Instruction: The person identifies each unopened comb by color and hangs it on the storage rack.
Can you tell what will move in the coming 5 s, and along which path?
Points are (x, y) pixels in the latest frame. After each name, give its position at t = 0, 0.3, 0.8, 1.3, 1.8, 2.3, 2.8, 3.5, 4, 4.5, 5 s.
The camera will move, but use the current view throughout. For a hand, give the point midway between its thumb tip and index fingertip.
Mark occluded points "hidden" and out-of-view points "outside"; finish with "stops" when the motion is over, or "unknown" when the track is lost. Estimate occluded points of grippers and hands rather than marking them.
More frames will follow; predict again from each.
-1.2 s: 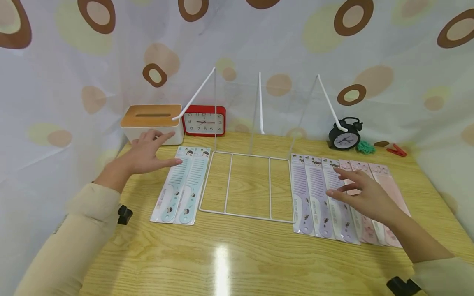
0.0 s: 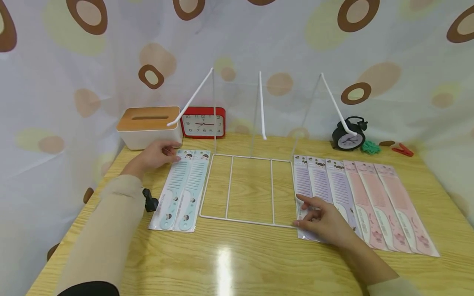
packaged light blue comb: (170, 190) (170, 190) (171, 193) (169, 195) (169, 188) (186, 179) (185, 176) (207, 138) (212, 120) (211, 115) (211, 115)
left hand: (189, 152) (190, 154) (189, 155) (183, 151) (177, 145) (176, 128) (176, 129) (200, 105) (210, 91) (209, 95) (201, 130)

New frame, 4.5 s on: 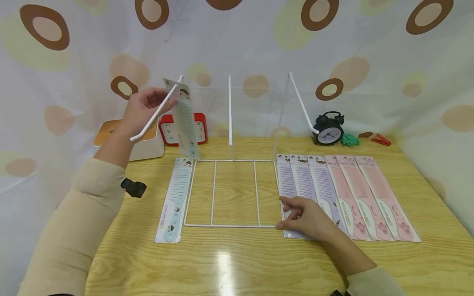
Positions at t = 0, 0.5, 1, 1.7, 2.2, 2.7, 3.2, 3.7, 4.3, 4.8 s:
packaged light blue comb: (176, 199) (176, 199) (176, 199) (174, 209) (162, 205) (154, 198) (152, 190) (148, 183) (154, 178) (175, 147)
left hand: (184, 101) (180, 137) (187, 164) (186, 168) (170, 155) (153, 164) (143, 142) (147, 138) (148, 138) (170, 130)

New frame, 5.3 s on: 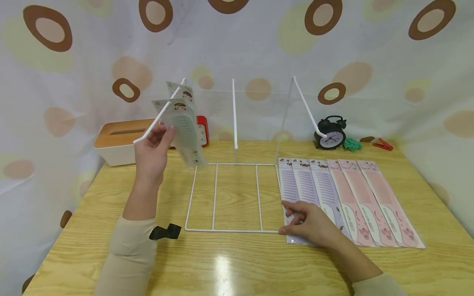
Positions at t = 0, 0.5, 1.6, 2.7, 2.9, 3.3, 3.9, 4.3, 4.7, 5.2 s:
packaged purple comb: (290, 197) (290, 197) (290, 197) (295, 195) (295, 190) (299, 190) (297, 203) (250, 204) (235, 190) (234, 169)
left hand: (180, 130) (175, 132) (200, 209) (198, 213) stops
right hand: (284, 213) (284, 213) (292, 166) (292, 150) (295, 141) (314, 136) (317, 166) (271, 166) (249, 147) (246, 129)

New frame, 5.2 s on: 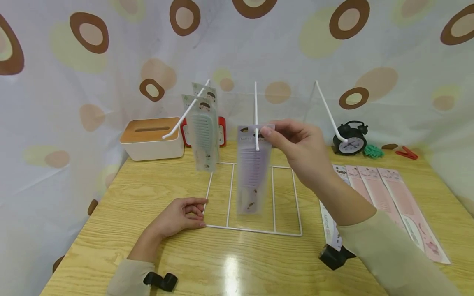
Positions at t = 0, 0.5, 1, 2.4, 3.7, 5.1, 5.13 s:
packaged purple comb: (253, 169) (252, 144) (253, 132) (252, 128) stops
packaged purple comb: (330, 222) (330, 222) (330, 222) (330, 222) (327, 202) (283, 202) (281, 200)
right hand: (266, 131) (267, 110) (268, 99) (312, 153) (325, 151) (294, 167) (292, 167)

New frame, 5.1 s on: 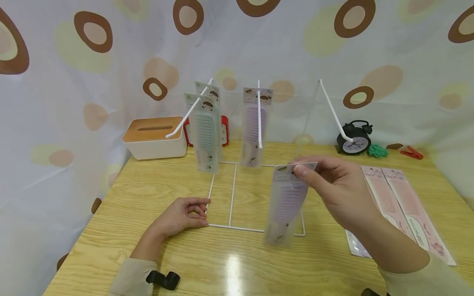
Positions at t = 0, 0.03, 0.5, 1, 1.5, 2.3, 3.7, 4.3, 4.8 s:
packaged purple comb: (287, 203) (285, 200) (262, 189) (264, 191) (255, 186) (255, 145) stops
packaged purple comb: (355, 242) (355, 242) (355, 242) (355, 242) (355, 242) (355, 242) (355, 242) (355, 242) (351, 209)
right hand: (297, 167) (295, 166) (268, 151) (264, 148) (269, 143) (269, 114) (319, 147) (332, 162) (332, 166)

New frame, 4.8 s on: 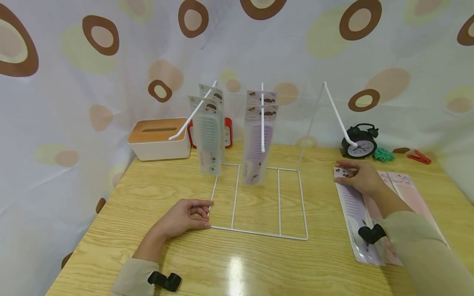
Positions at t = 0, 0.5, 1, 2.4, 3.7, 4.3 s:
packaged purple comb: (355, 214) (356, 215) (353, 218) (262, 196) (256, 173) (259, 169)
right hand: (336, 169) (343, 162) (352, 160) (270, 166) (273, 133) (282, 132)

